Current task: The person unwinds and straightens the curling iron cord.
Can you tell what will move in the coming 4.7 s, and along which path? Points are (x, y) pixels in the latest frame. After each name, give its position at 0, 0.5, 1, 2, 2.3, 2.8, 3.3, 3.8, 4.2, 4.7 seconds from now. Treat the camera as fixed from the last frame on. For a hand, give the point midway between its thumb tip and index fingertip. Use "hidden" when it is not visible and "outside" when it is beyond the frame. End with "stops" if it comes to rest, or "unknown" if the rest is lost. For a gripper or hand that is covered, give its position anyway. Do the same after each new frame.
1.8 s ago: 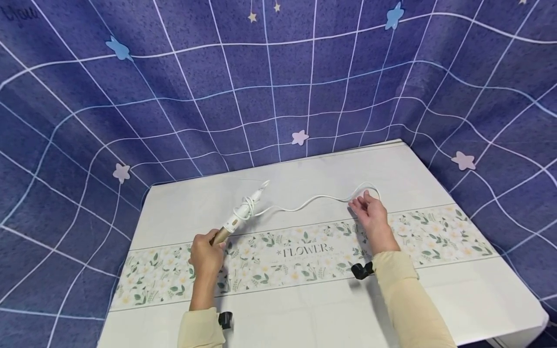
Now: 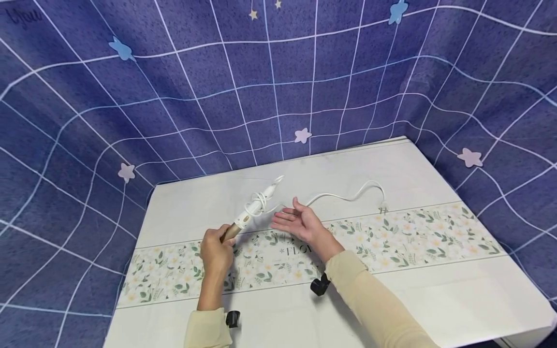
white and gold curling iron with cord: (250, 211) (252, 214) (252, 218) (248, 223) (246, 227) (246, 235) (238, 234) (223, 229) stops
left hand: (227, 232) (228, 235) (228, 238) (224, 242) (222, 243) (220, 247) (210, 250) (199, 250) stops
right hand: (282, 204) (275, 202) (285, 191) (317, 171) (325, 167) (334, 161) (343, 162) (340, 172) (334, 179) (328, 186)

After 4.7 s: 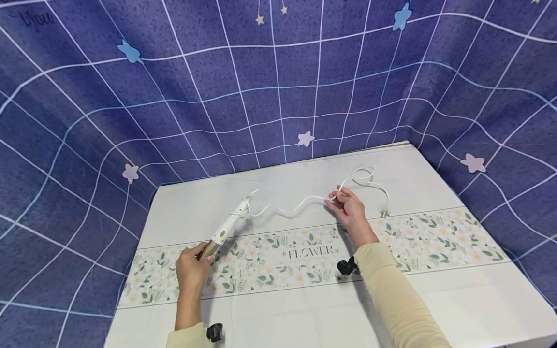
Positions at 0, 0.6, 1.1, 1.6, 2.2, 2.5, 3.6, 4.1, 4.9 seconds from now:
white and gold curling iron with cord: (225, 227) (228, 225) (228, 224) (231, 222) (234, 222) (237, 222) (237, 231) (223, 236) (205, 241)
left hand: (202, 248) (205, 246) (205, 245) (208, 241) (213, 240) (216, 242) (213, 252) (199, 254) (180, 263)
right hand: (331, 189) (332, 197) (332, 197) (301, 200) (271, 209) (266, 208) (293, 180) (300, 178) (315, 171)

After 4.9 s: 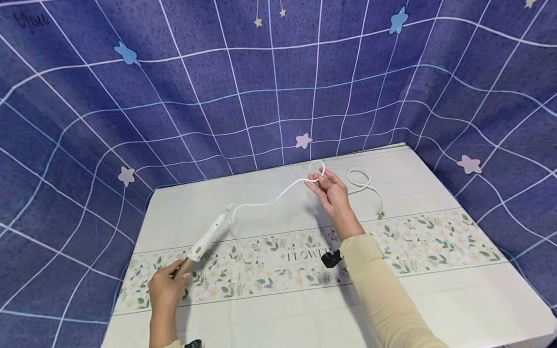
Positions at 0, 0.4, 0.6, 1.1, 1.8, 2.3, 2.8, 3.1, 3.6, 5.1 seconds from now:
white and gold curling iron with cord: (203, 244) (195, 244) (194, 245) (188, 243) (187, 243) (190, 239) (200, 238) (203, 238) (206, 236) (203, 246)
left hand: (178, 267) (171, 269) (170, 269) (165, 267) (164, 266) (168, 263) (177, 261) (180, 260) (183, 258) (180, 269)
right hand: (313, 172) (309, 182) (305, 186) (295, 202) (296, 202) (277, 197) (256, 206) (248, 211) (231, 212) (256, 186)

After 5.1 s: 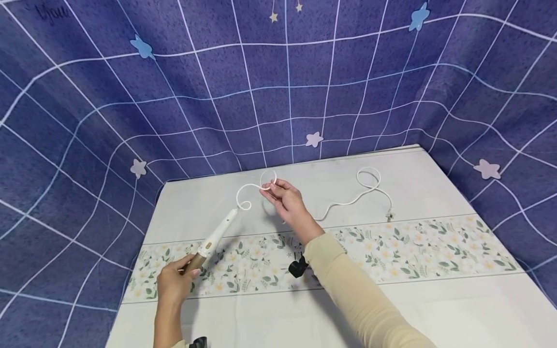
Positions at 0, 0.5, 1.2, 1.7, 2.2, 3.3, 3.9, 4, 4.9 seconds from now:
white and gold curling iron with cord: (211, 241) (192, 243) (180, 247) (172, 248) (168, 247) (165, 249) stops
left hand: (188, 262) (170, 267) (159, 272) (152, 273) (148, 272) stops
right hand: (265, 184) (267, 190) (256, 205) (258, 206) (281, 200) (324, 200) (331, 200) (329, 200) (319, 191)

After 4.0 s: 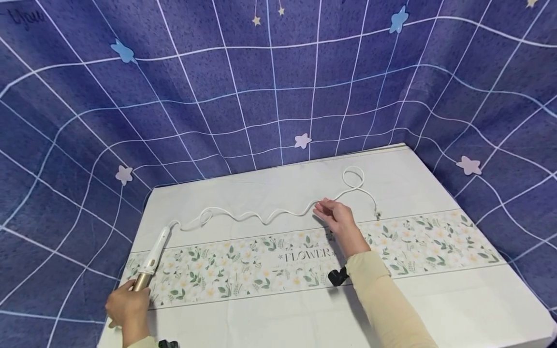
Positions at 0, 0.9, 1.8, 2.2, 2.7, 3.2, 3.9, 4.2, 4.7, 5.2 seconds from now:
right hand: (318, 201) (308, 192) (341, 182) (345, 183) (338, 191) (357, 189) (363, 207) (366, 217) (377, 228) (403, 237)

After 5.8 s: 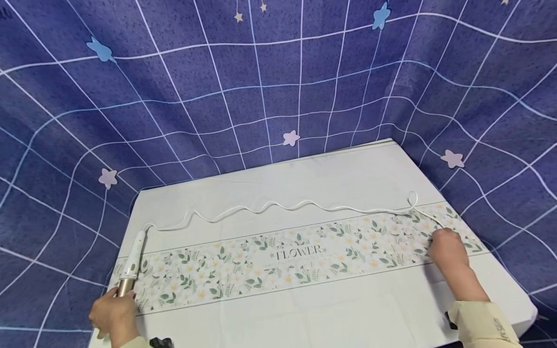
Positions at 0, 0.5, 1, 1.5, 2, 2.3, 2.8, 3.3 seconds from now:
left hand: (117, 291) (117, 292) (118, 292) (117, 291) (116, 280) (147, 253) (226, 242) (234, 243)
right hand: (432, 244) (437, 254) (438, 256) (434, 253) (421, 235) (389, 221) (334, 219) (323, 220)

